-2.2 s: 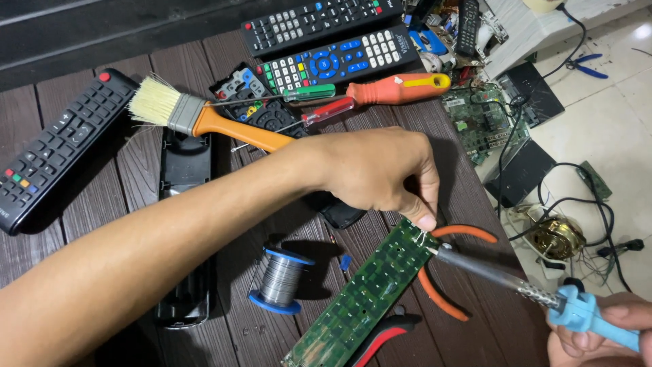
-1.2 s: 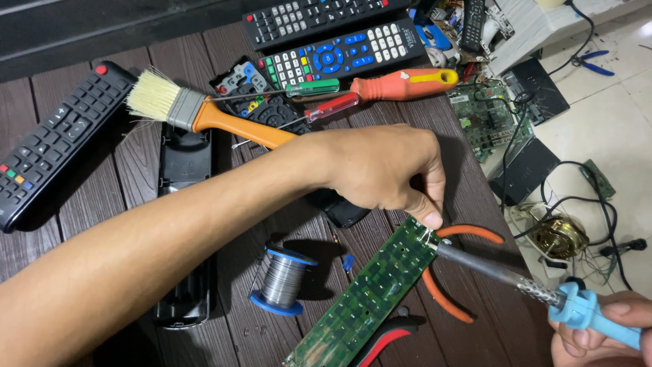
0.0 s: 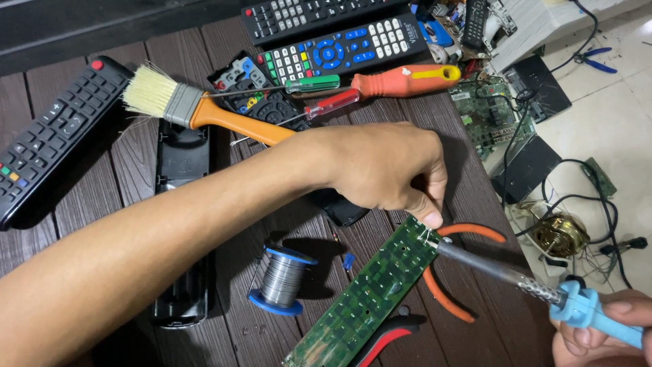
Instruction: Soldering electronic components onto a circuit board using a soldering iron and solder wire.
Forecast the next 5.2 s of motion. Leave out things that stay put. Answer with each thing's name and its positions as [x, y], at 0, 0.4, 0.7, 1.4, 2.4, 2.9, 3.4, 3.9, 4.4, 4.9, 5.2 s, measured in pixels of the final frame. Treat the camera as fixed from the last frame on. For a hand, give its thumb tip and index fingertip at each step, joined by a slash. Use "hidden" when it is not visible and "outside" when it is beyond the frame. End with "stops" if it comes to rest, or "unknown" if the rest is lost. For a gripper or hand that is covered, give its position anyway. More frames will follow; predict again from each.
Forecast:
small clear LED with wire legs: [427, 231] [426, 231] [429, 232] [438, 220] [424, 218] [429, 228] [425, 230] [422, 231] [426, 234] stops
left hand: [435, 229]/[434, 218] [435, 228]/[433, 217] [437, 226]/[438, 219] [453, 213]/[460, 203] [440, 217]/[448, 210] [439, 224]/[452, 203] [436, 229]/[446, 201] [430, 229]/[446, 198] [433, 231]/[450, 199] [436, 235]/[452, 201] [433, 236]/[450, 202]
right hand: outside/[619, 316] [643, 333]/[608, 336] [629, 328]/[599, 342] [628, 319]/[600, 349] [633, 312]/[607, 350] [629, 309]/[597, 347] outside/[617, 317] outside/[612, 314] [639, 334]/[595, 308] [645, 338]/[601, 314] [643, 338]/[597, 314]

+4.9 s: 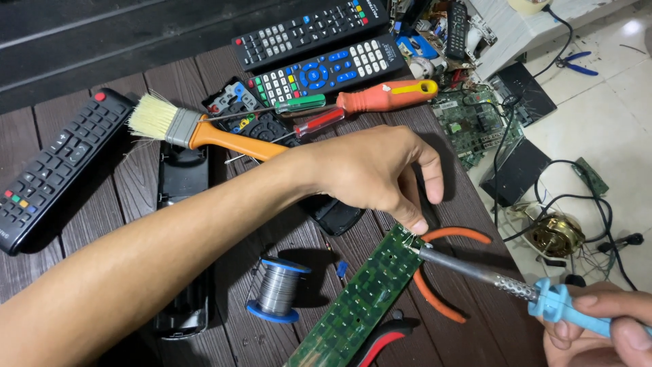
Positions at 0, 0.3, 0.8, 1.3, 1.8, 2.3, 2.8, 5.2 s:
blue-handled soldering iron: [535, 296] [534, 296] [536, 296] [537, 297] [545, 300] [554, 305] [552, 305] [564, 311]
left hand: [418, 236]/[433, 203] [417, 237]/[432, 204] [417, 237]/[430, 207] [415, 240]/[430, 209] [416, 243]/[429, 214] stops
right hand: [623, 325]/[583, 304] [623, 325]/[581, 305] [629, 327]/[589, 307] [629, 330]/[591, 307] [587, 312]/[573, 337] [615, 316]/[600, 344] [626, 324]/[598, 334] [614, 315]/[585, 346]

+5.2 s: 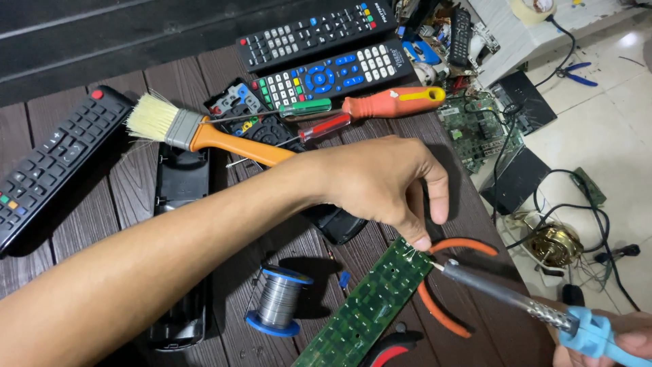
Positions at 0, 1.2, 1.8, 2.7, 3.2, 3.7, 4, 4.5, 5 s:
blue-handled soldering iron: [565, 323] [613, 294] [572, 249] [499, 254] [496, 256] [495, 255] [491, 256] [494, 256] [501, 257]
long green circuit board: [362, 311] [362, 311] [376, 254] [383, 270] stops
small clear LED with wire legs: [412, 253] [443, 270] [450, 284] [462, 305] [462, 304] [462, 305] [462, 306] stops
left hand: [422, 253]/[437, 225] [457, 206]/[459, 200] [412, 327]/[383, 286] [408, 335]/[409, 275] stops
right hand: [616, 330]/[587, 360] outside [516, 313]/[564, 306] [463, 302]/[495, 304] [462, 302]/[490, 300] [462, 302]/[488, 301] [461, 303]/[487, 299] [462, 301]/[492, 301] [465, 302]/[501, 306]

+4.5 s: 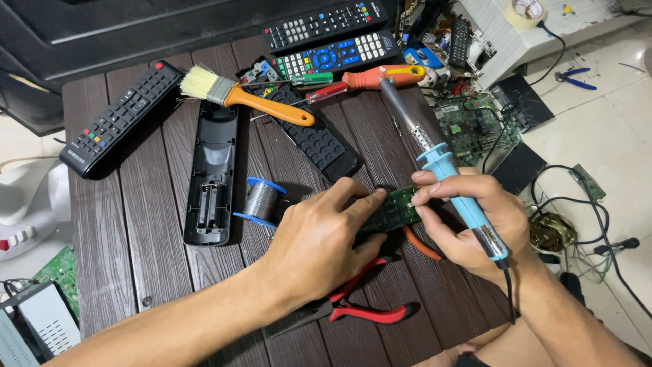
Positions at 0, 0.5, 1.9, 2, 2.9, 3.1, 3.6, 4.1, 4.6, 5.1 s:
blue-handled soldering iron: [438, 161] [443, 161] [472, 155] [468, 156] [463, 159] [457, 160] [451, 162] [451, 162] [462, 160] [445, 173]
small clear LED with wire legs: [414, 202] [414, 203] [421, 204] [420, 204] [416, 206] [414, 206] [411, 205] [411, 204] [416, 203] [416, 220]
right hand: [418, 203]/[435, 190] [421, 204]/[441, 194] [434, 203]/[471, 180] [433, 206]/[469, 180] [426, 205]/[461, 182] [424, 206]/[455, 182] [419, 204]/[449, 187] [419, 204]/[449, 186] [426, 205]/[458, 184] [418, 215]/[443, 199]

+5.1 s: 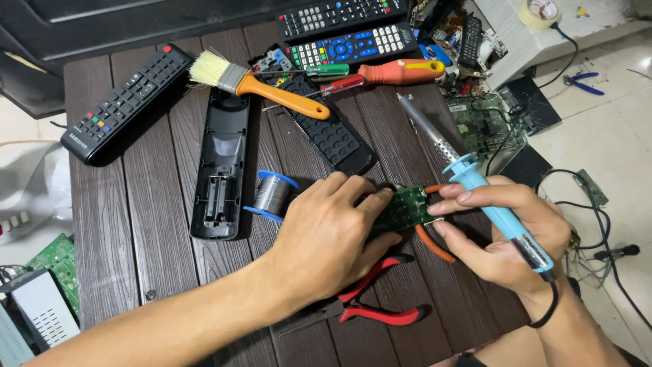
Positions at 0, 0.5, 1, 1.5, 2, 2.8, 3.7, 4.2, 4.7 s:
blue-handled soldering iron: [467, 174] [551, 184] [534, 276] [533, 297] [531, 293] [531, 291] [558, 270] [531, 253] [526, 252]
long green circuit board: [381, 218] [384, 210] [380, 207] [379, 205] [379, 205] [378, 206] [382, 207] stops
left hand: [399, 240]/[387, 193] [394, 236]/[383, 188] [388, 235]/[379, 185] [387, 236]/[376, 190] [388, 235]/[377, 189] [388, 235]/[377, 189] [390, 234]/[376, 189] [389, 237]/[372, 197] [390, 236]/[372, 198]
right hand: [435, 216]/[463, 200] [560, 222]/[571, 185] [581, 297]/[556, 302] [594, 328]/[553, 310] [598, 325]/[549, 307] [594, 318]/[550, 306] [590, 292]/[614, 304] [609, 266]/[562, 277] [603, 264]/[558, 273]

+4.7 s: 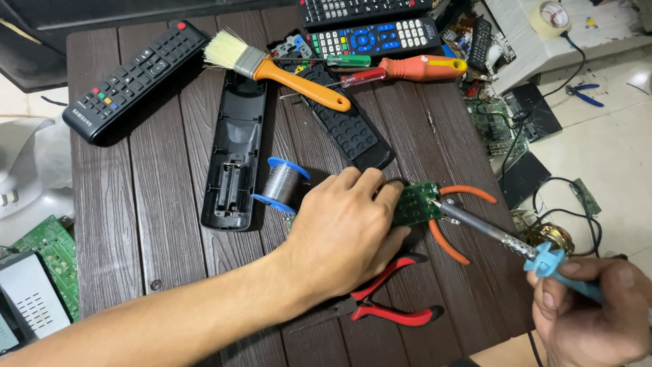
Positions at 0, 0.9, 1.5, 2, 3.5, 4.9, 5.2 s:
blue-handled soldering iron: [540, 257] [536, 257] [536, 258] [535, 264] [535, 265] [543, 243] [543, 244]
right hand: [620, 272]/[571, 279] [611, 271]/[566, 278] [610, 272]/[567, 281] [584, 282]/[567, 293] [565, 304]/[560, 280] [585, 251]/[568, 245] [586, 253]/[571, 247]

